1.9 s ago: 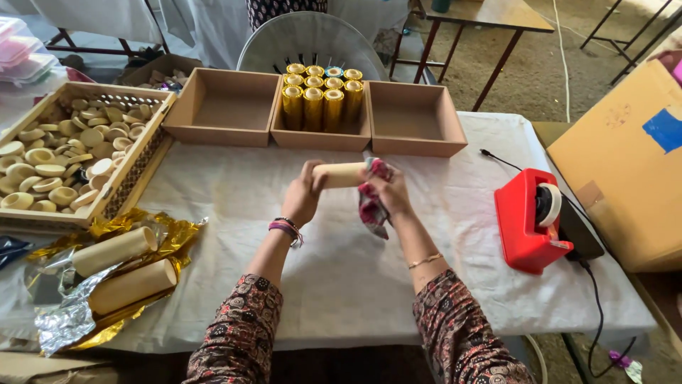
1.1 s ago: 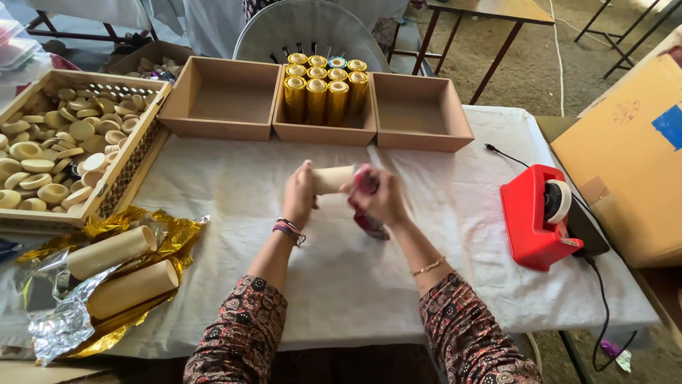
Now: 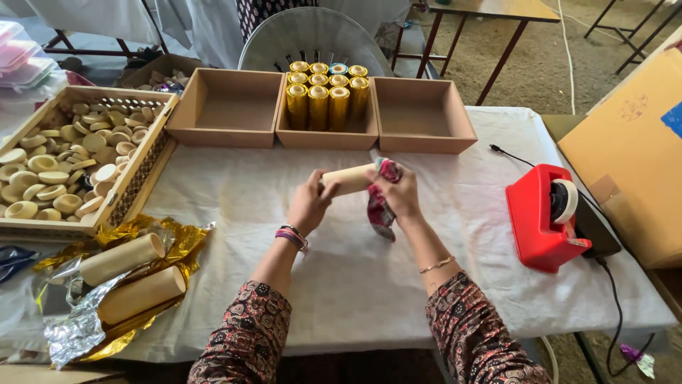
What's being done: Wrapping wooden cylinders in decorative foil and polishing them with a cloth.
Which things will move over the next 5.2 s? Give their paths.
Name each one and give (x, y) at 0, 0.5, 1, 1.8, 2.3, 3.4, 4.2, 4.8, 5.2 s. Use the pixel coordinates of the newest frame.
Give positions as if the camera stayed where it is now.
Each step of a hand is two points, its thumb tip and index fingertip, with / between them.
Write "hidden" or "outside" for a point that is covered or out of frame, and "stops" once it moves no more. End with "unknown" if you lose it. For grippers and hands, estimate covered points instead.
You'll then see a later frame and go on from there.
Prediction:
left hand: (338, 182)/(332, 172) (344, 185)/(337, 164) (334, 174)/(329, 164) (341, 182)/(332, 173) (342, 178)/(329, 158) (347, 186)/(334, 165) (348, 197)/(338, 171) (347, 202)/(339, 173) (347, 183)/(337, 168)

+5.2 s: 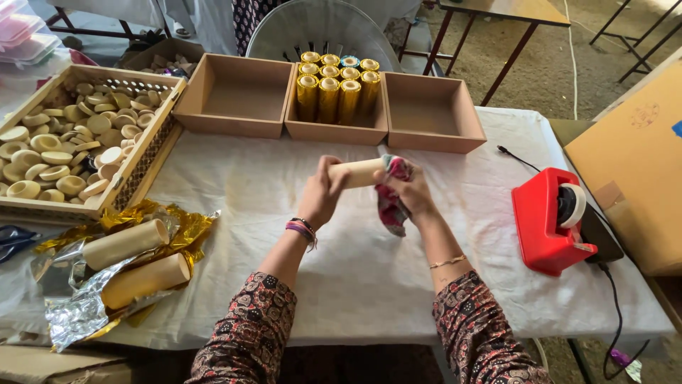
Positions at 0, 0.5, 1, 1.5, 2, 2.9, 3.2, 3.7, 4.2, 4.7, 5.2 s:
pale wooden cylinder: (357, 174) (346, 177) (346, 178) (348, 175) (348, 179) (356, 171) (345, 175) (344, 178) stops
pink and grey patterned cloth: (391, 197) (378, 202) (379, 202) (378, 200) (378, 202) (388, 195) (378, 201) stops
left hand: (352, 178)/(343, 163) (324, 160)/(327, 172) (330, 163)/(329, 179) (338, 168)/(328, 164) (339, 172)/(328, 167) (350, 179)/(338, 163) (331, 161)/(329, 171) (323, 159)/(329, 178) (325, 160)/(327, 178) (343, 166)/(333, 172) (341, 166)/(331, 173)
right hand: (376, 174)/(380, 173) (359, 185)/(366, 185) (360, 180)/(365, 181) (364, 174)/(370, 180) (361, 177)/(367, 182) (378, 167)/(379, 171) (361, 183)/(371, 185) (357, 184)/(364, 186) (357, 184)/(366, 189) (367, 176)/(368, 178) (362, 182)/(365, 183)

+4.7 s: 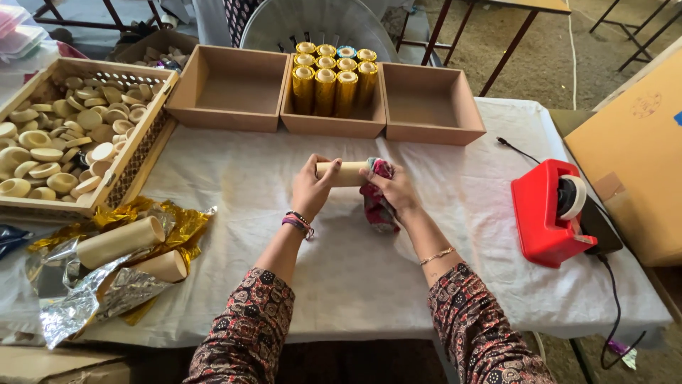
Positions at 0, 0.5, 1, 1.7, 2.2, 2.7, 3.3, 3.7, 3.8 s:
pale wooden cylinder: (343, 174) (341, 177) (343, 175) (345, 167) (337, 170) (336, 170) (336, 174) (330, 176) (327, 178)
pink and grey patterned cloth: (377, 196) (375, 199) (377, 197) (376, 193) (372, 195) (368, 193) (369, 196) (361, 197) (356, 197)
left hand: (338, 162)/(328, 167) (336, 162)/(326, 168) (338, 162)/(328, 167) (339, 162)/(328, 163) (325, 156)/(327, 164) (320, 153)/(324, 161) (321, 159)/(324, 169) (312, 159)/(319, 171) (305, 156)/(316, 172)
right hand: (362, 171)/(363, 173) (358, 178)/(360, 178) (359, 176)/(363, 176) (362, 166)/(367, 169) (355, 172)/(364, 176) (350, 174)/(359, 173) (350, 175)/(361, 176) (343, 187)/(356, 184) (339, 191)/(351, 184)

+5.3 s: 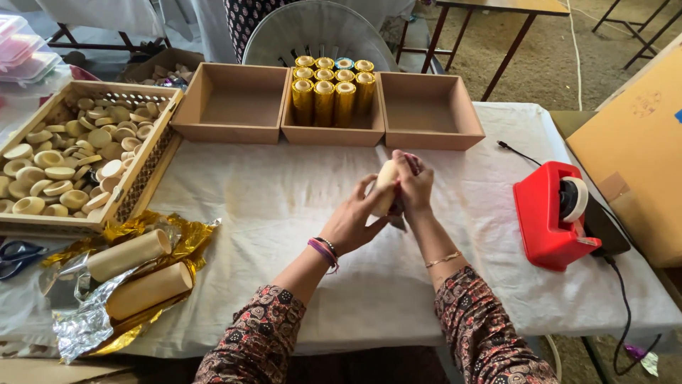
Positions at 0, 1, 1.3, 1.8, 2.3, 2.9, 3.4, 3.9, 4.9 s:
pale wooden cylinder: (385, 188) (359, 176) (348, 179) (357, 177) (367, 179) (352, 174) (346, 177) (356, 176) (355, 181)
pink and grey patterned cloth: (400, 195) (384, 197) (371, 199) (379, 201) (388, 200) (380, 195) (370, 199) (379, 199) (380, 196)
left hand: (393, 220)/(388, 180) (356, 180)/(344, 171) (333, 169)/(339, 177) (344, 171)/(341, 169) (370, 190)/(354, 167) (345, 174)/(341, 169) (331, 165)/(334, 174) (356, 180)/(342, 163) (354, 177)/(359, 165)
right hand: (396, 154)/(394, 161) (378, 164)/(383, 166) (369, 171)/(371, 177) (381, 162)/(374, 169) (389, 158)/(382, 167) (373, 164)/(375, 164) (362, 171)/(367, 168) (378, 163)/(374, 166) (373, 166)/(373, 167)

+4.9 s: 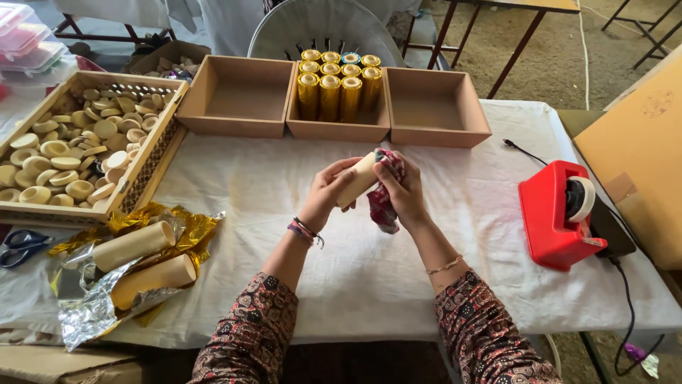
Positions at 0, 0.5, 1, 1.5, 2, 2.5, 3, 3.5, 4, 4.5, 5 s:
pale wooden cylinder: (358, 178) (362, 185) (365, 189) (364, 193) (363, 200) (360, 208) (365, 206) (365, 206) (330, 180) (340, 183) (339, 181)
pink and grey patterned cloth: (383, 193) (385, 194) (386, 195) (381, 194) (381, 196) (376, 197) (381, 196) (381, 197) (345, 178) (361, 224) (352, 235)
left hand: (357, 175)/(362, 162) (369, 190)/(371, 172) (375, 204)/(371, 164) (378, 209)/(368, 167) (381, 214)/(370, 169) (377, 216)/(362, 161) (374, 201)/(369, 166) (371, 184)/(371, 169) (324, 164)/(329, 155) (339, 169)/(328, 161) (358, 178)/(329, 167)
right hand: (376, 164)/(376, 164) (379, 161)/(377, 166) (377, 163)/(377, 170) (368, 167)/(371, 169) (361, 176)/(367, 177) (353, 189)/(367, 189) (362, 173)/(366, 178) (368, 170)/(372, 182) (339, 190)/(342, 160) (357, 174)/(336, 183) (358, 181)/(343, 193)

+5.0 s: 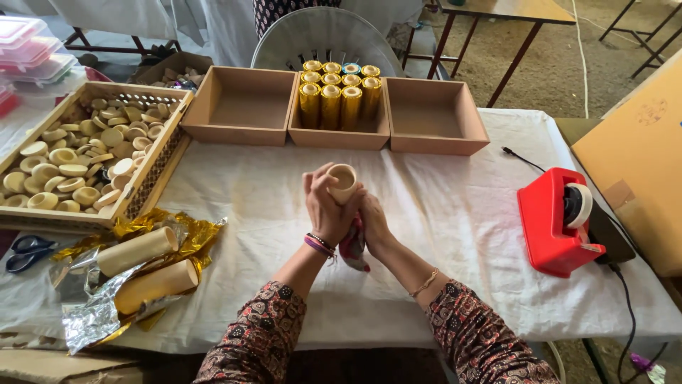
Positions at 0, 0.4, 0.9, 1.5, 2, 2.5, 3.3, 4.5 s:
pale wooden cylinder: (341, 188) (326, 181) (366, 207) (357, 179) (362, 177) (335, 182) (336, 177) (327, 185)
pink and grey patterned cloth: (354, 241) (346, 202) (382, 210) (381, 206) (383, 202) (361, 206) (362, 209) (353, 215)
left hand: (360, 184)/(331, 174) (317, 165)/(320, 156) (368, 190)/(362, 166) (338, 174)/(336, 162) (350, 181)/(346, 171) (309, 169)/(325, 177) (317, 166)/(321, 168) (303, 167)/(316, 174)
right hand: (359, 188)/(344, 200) (340, 195)/(347, 169) (376, 168)/(375, 181) (385, 164)/(380, 179) (384, 165)/(383, 163) (347, 185)/(360, 173) (362, 173)/(362, 167) (342, 194)/(350, 183)

